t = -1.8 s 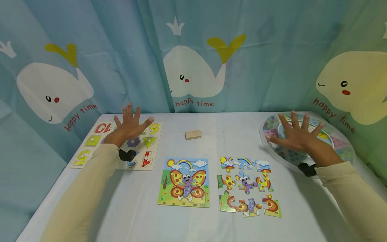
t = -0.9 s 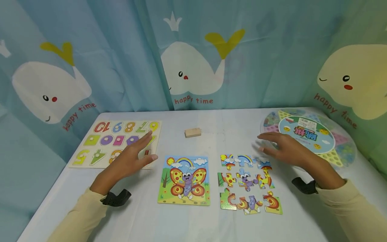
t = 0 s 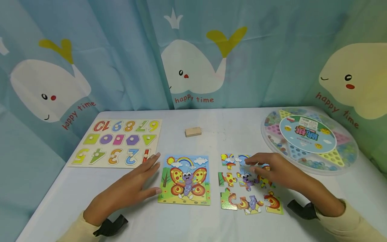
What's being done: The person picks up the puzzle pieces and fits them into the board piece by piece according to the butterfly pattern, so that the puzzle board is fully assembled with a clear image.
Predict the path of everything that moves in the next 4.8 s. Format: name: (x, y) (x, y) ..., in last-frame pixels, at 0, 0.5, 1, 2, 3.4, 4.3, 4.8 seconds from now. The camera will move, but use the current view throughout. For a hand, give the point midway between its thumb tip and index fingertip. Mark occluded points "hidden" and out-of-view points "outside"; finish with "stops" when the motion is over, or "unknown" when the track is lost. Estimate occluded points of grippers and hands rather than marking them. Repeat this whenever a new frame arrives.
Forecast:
green corner puzzle piece with wing edge: (229, 200) (229, 200) (229, 200) (226, 202) (221, 199) (198, 191) (184, 190)
left hand: (168, 178) (171, 185) (172, 189) (172, 192) unknown
right hand: (255, 166) (246, 183) (238, 193) (234, 197) (229, 194) (208, 186) (193, 184)

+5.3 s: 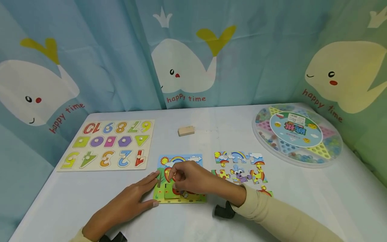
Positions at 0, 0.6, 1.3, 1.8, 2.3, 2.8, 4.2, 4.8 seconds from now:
green corner puzzle piece with wing edge: (172, 190) (168, 189) (166, 190) stops
right hand: (180, 183) (176, 183) (174, 183) (172, 184) (171, 185) (170, 184) (203, 178) (223, 180)

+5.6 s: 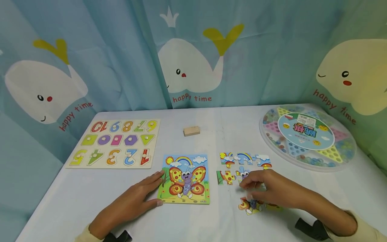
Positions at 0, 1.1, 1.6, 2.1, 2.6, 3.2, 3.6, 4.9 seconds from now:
puzzle piece with purple butterfly body and feet: (250, 206) (249, 206) (250, 206) (249, 205) (247, 203) (236, 196) (230, 193) (202, 181)
right hand: (250, 193) (251, 202) (254, 205) (255, 204) (250, 200) (239, 194) (233, 191) (207, 178)

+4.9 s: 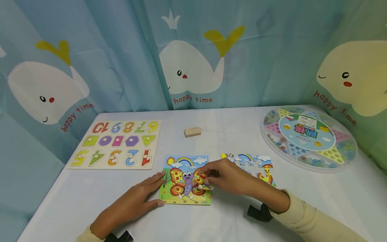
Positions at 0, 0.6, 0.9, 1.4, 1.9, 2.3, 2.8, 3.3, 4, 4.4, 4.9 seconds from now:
puzzle piece with purple butterfly body and feet: (204, 182) (191, 188) (188, 189) (184, 190) stops
right hand: (208, 179) (197, 183) (194, 185) (188, 184) (188, 188) (188, 188) (188, 186) (187, 188) (187, 189) (187, 190) (191, 184)

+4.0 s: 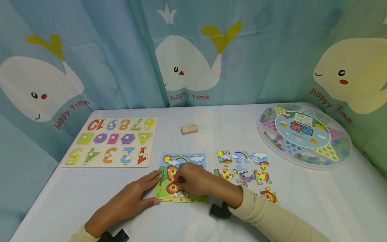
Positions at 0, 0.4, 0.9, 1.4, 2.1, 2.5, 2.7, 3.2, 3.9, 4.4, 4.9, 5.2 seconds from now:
right hand: (184, 187) (184, 188) (188, 182) (198, 178) (221, 184) (234, 185) (239, 188) (258, 193) (275, 197) stops

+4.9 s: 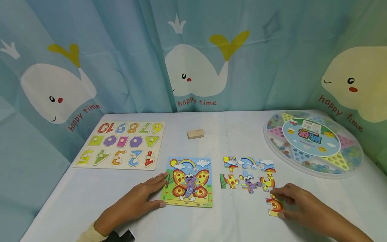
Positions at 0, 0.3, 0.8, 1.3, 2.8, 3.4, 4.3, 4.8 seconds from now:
corner puzzle piece with red and yellow wing: (276, 207) (276, 206) (277, 205) (273, 200) (239, 189) (225, 191) (204, 191) (201, 193)
right hand: (283, 205) (282, 203) (285, 197) (277, 192) (245, 180) (231, 183) (212, 186) (208, 186)

